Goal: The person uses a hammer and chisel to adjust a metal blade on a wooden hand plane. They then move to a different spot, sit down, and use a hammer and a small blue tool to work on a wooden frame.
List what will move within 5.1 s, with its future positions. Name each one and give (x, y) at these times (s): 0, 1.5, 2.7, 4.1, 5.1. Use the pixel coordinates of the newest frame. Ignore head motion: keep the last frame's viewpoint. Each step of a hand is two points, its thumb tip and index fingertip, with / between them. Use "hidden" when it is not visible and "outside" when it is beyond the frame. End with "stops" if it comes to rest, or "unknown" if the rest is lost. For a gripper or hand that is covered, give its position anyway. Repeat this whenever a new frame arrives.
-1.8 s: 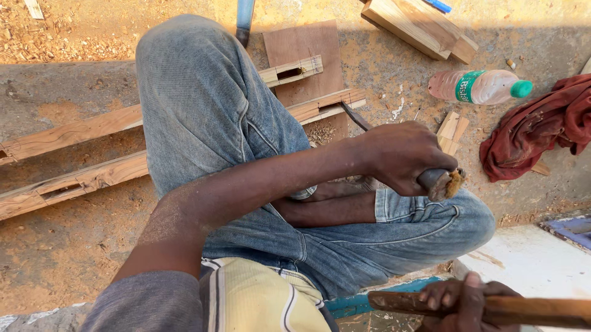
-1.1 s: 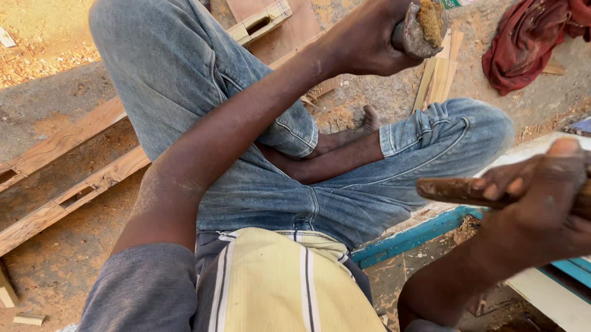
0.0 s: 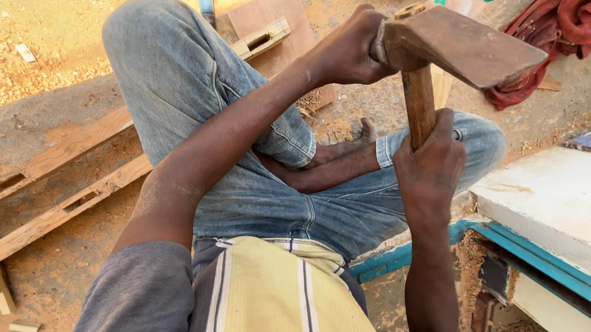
adze hammer with wooden handle: (420, 97) (453, 173) (445, 162) (441, 162) (448, 158)
narrow chisel with worn wooden handle: (380, 46) (369, 55) hidden outside outside
wide chisel with blue handle: (207, 9) (207, 9) (207, 9) (205, 4) (363, 5)
left hand: (403, 70)/(397, 56) (383, 73)/(375, 41) unknown
right hand: (412, 138)/(432, 127) (412, 183)/(422, 191) (412, 178)/(413, 193) (411, 177)/(423, 178) (421, 168)/(424, 190)

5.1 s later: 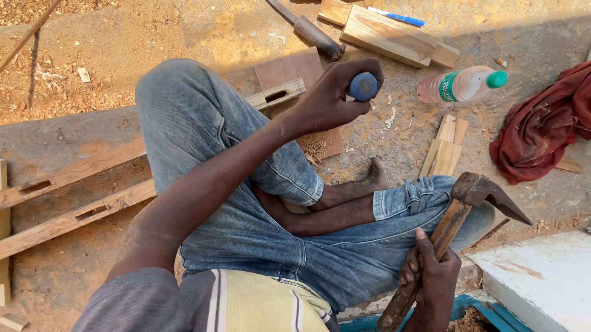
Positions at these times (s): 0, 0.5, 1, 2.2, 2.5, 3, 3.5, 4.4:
adze hammer with wooden handle: (450, 226) (450, 228) (452, 228) (532, 270) (522, 232) (475, 190) (425, 166) (408, 218)
wide chisel with blue handle: (361, 88) (315, 68) (320, 68) (314, 91) (336, 93) (346, 119) (342, 112) (348, 115)
left hand: (374, 104)/(375, 89) (346, 60)/(341, 63) (358, 66)/(349, 66) (328, 56)/(315, 71) (370, 91)/(345, 99) (375, 109)/(348, 117) (363, 109)/(341, 113) (367, 102)/(336, 117)
right hand: (421, 231)/(422, 255) (422, 231)/(422, 253) (424, 232)/(424, 252) (512, 239)/(502, 252) (500, 192)/(486, 201) (420, 173)/(433, 183) (393, 167)/(411, 160) (386, 225)/(395, 232)

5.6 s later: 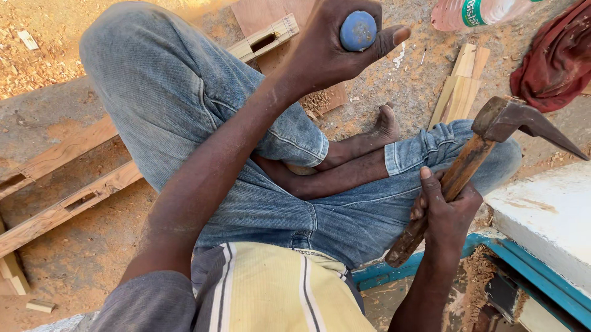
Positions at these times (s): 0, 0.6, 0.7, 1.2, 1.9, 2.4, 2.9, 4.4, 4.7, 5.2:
adze hammer with wooden handle: (464, 166) (414, 83) (453, 90) (417, 149) (457, 178) (487, 184) (555, 204) (417, 105) (422, 95) (439, 140)
wide chisel with blue handle: (357, 32) (348, 56) (347, 55) (335, 95) (306, 33) (316, 41) (328, 57) (331, 43) (337, 44) (304, 55)
left hand: (401, 46)/(368, 44) (388, 60)/(362, 62) (385, 58)/(354, 65) (369, 84)/(345, 93) (357, 25)/(335, 45) (361, 40)/(333, 55) (376, 49)/(339, 66) (362, 50)/(352, 46) (368, 50)/(345, 52) (371, 34)/(329, 61)
right hand: (424, 170)/(432, 178) (408, 112)/(431, 107) (424, 110)/(448, 116) (401, 166)/(413, 165) (420, 179)/(425, 190) (444, 188)/(439, 190) (478, 197)/(468, 191) (402, 120)/(421, 117) (407, 110)/(428, 110) (406, 149)/(421, 154)

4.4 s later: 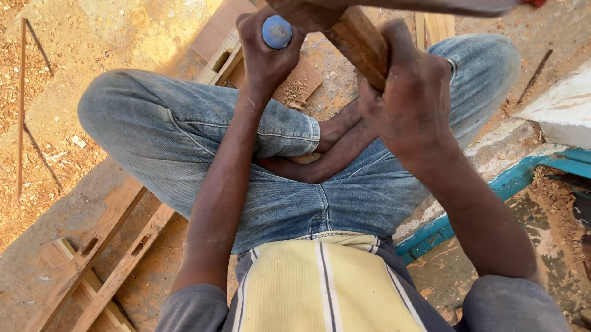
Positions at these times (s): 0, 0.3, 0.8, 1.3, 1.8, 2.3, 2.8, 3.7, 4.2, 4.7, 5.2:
adze hammer with wooden handle: (360, 46) (363, 35) (411, 70) (468, 17) (350, 47) (368, 4) (360, 27) (360, 28) (360, 28) (360, 28) (355, 24)
wide chisel with blue handle: (276, 32) (279, 31) (184, 32) (236, 23) (268, 42) (254, 49) (52, 12) outside outside outside outside
left hand: (306, 24)/(296, 26) (311, 22)/(293, 34) (267, 3)/(253, 44) (301, 9)/(283, 40) (307, 25)/(286, 15) (304, 21)/(290, 45) (183, 18)/(191, 65) outside (233, 1)/outside outside outside
right hand: (358, 67)/(372, 56) (359, 56)/(380, 47) (386, 95)/(404, 93) (405, 50)/(419, 65) (361, 66)/(370, 41) (375, 30)/(388, 5) (362, 51)/(378, 43) outside outside outside (374, 44)/(375, 29)

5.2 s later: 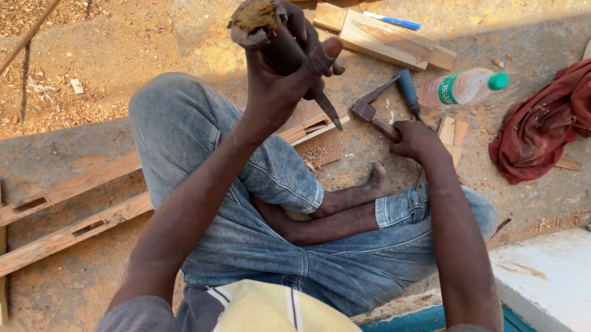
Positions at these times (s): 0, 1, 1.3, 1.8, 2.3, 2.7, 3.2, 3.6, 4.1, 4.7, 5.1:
adze hammer with wooden handle: (386, 129) (566, 293) outside outside outside (428, 214) (447, 240) (452, 241) (454, 244) outside (412, 206)
narrow chisel with worn wooden handle: (284, 53) (364, 123) (364, 135) (359, 132) (355, 131) (356, 129) (270, 162) (361, 109) (315, 113) (344, 126) (344, 130)
left hand: (330, 54)/(307, 30) (379, 138)/(379, 109) (373, 146)/(378, 117) (368, 145)/(375, 112) (367, 143)/(372, 111) (367, 139)/(373, 115) (300, 147)/(285, 158) (415, 89)/(378, 100) (344, 118)/(325, 129) (352, 142)/(359, 103) (358, 142)/(365, 101)
right hand: (392, 150)/(397, 139) (504, 264)/(541, 279) (465, 213)/(489, 223) outside (549, 198)/(584, 231) (411, 226)/(425, 228) (415, 235)/(426, 251) (416, 239)/(426, 252) (420, 242)/(429, 255) (542, 231)/(537, 248) (397, 221)/(412, 214)

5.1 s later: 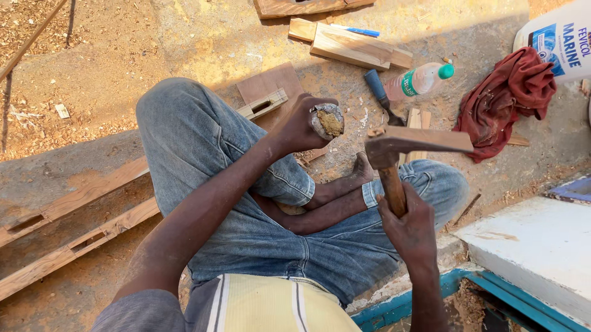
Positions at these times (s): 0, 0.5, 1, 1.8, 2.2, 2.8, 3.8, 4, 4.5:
adze hammer with wooden handle: (392, 184) (426, 216) (427, 219) (436, 206) (426, 141) (390, 103) (394, 135) stops
narrow chisel with worn wooden handle: (324, 121) (291, 52) (306, 86) (331, 114) (329, 111) (272, 76) (348, 102) (328, 94) (323, 93)
long wooden beam with mortises: (142, 211) (142, 211) (142, 211) (142, 211) (142, 211) (142, 211) (142, 211) (129, 211) (92, 238)
left hand: (337, 135)/(339, 98) (342, 77)/(326, 50) (345, 95)/(327, 81) (351, 122)/(332, 96) (349, 123)/(341, 113) (319, 74)/(292, 74) (113, 172)/(109, 170) (140, 212)/(117, 201) (158, 211)/(137, 190)
right hand: (380, 200)/(393, 193) (399, 223)/(405, 232) (400, 225)/(406, 235) (405, 208)/(409, 219) (389, 148)/(410, 142) (376, 122)/(394, 120) (332, 115)/(344, 118) (316, 113)/(322, 112) (312, 114)/(321, 114)

